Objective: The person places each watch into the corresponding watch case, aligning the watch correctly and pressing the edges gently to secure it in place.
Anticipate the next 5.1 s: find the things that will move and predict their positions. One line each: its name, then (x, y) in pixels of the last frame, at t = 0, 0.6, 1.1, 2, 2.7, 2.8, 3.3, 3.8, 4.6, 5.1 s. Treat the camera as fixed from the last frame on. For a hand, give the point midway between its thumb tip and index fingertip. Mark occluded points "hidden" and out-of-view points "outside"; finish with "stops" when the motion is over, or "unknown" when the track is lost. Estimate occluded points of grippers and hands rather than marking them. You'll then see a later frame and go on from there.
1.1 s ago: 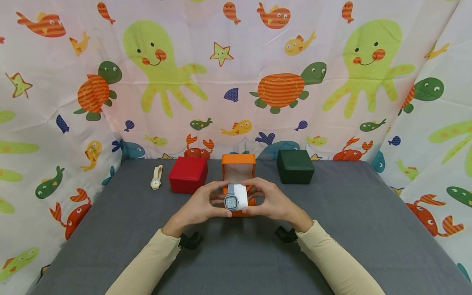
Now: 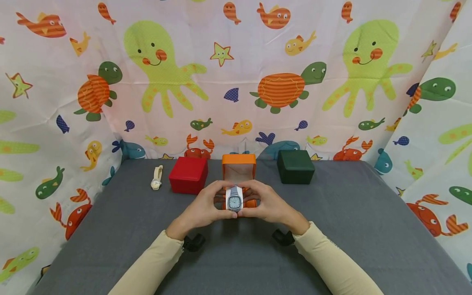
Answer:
blue-gray watch: (235, 202) (234, 202) (232, 197) (237, 193) (238, 191) (238, 190) (240, 190) (240, 190) (242, 195) (242, 195)
right hand: (239, 199) (238, 199) (238, 200) (241, 196) (242, 193) (242, 193) (243, 194) (244, 195) (253, 160) (247, 158)

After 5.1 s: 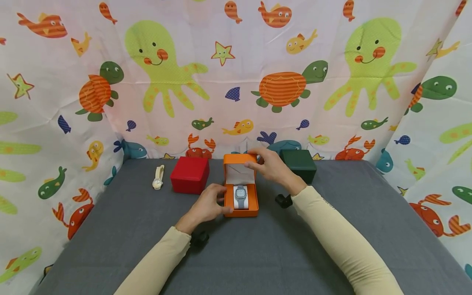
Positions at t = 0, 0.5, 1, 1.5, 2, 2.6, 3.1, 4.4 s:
orange watch box: (240, 185) (240, 186) (241, 192) (241, 194) (241, 194) (242, 194) (242, 195) (243, 168)
left hand: (233, 199) (233, 199) (232, 198) (232, 199) (232, 200) (232, 199) (231, 196) (236, 168)
right hand: (248, 158) (249, 164) (250, 182) (252, 199) (252, 202) (256, 194) (256, 195) (255, 168)

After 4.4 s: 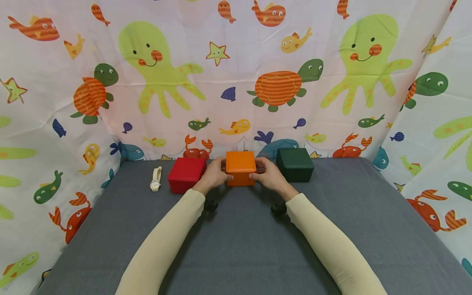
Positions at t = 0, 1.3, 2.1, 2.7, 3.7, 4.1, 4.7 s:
red watch box: (187, 175) (187, 175) (187, 175) (186, 176) (192, 177) (199, 180) (199, 181)
left hand: (233, 168) (230, 184) (198, 179) (181, 176) (187, 180) (194, 184) (192, 186)
right hand: (253, 167) (247, 185) (216, 183) (203, 176) (206, 175) (212, 176) (214, 180)

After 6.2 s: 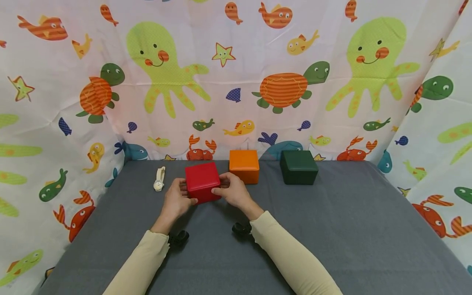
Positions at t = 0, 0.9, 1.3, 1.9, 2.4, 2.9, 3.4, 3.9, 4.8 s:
right hand: (217, 183) (214, 182) (213, 182) (214, 182) (213, 182) (213, 184) (215, 183) (213, 178) (209, 152)

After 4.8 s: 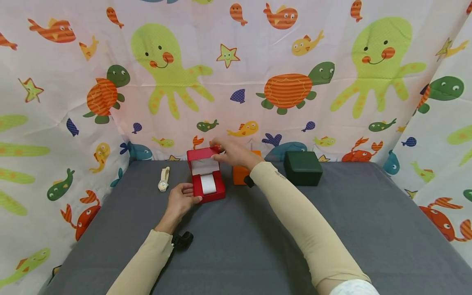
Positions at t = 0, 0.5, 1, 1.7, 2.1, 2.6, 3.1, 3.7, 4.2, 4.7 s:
left hand: (200, 190) (200, 191) (200, 190) (194, 186) (185, 181) (173, 180) (165, 181) stops
right hand: (213, 153) (213, 148) (213, 146) (217, 154) (212, 169) (206, 183) stops

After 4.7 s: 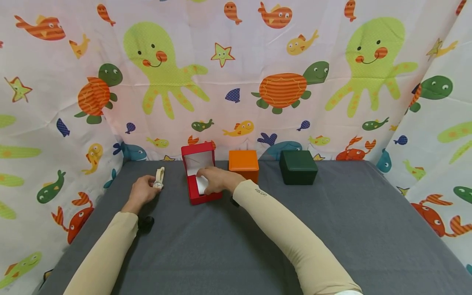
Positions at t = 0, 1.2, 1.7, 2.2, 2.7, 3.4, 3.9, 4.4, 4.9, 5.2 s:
cream watch: (158, 184) (167, 183) (180, 184) (197, 185) (212, 186) (223, 180) (228, 181) (232, 189) stops
white watch cushion: (202, 184) (203, 184) (204, 184) (210, 185) (221, 189) (232, 185) stops
left hand: (161, 183) (167, 182) (180, 183) (196, 184) (212, 183) (223, 182) (230, 186) stops
right hand: (203, 185) (202, 184) (205, 183) (212, 185) (223, 187) (232, 183) (236, 183) stops

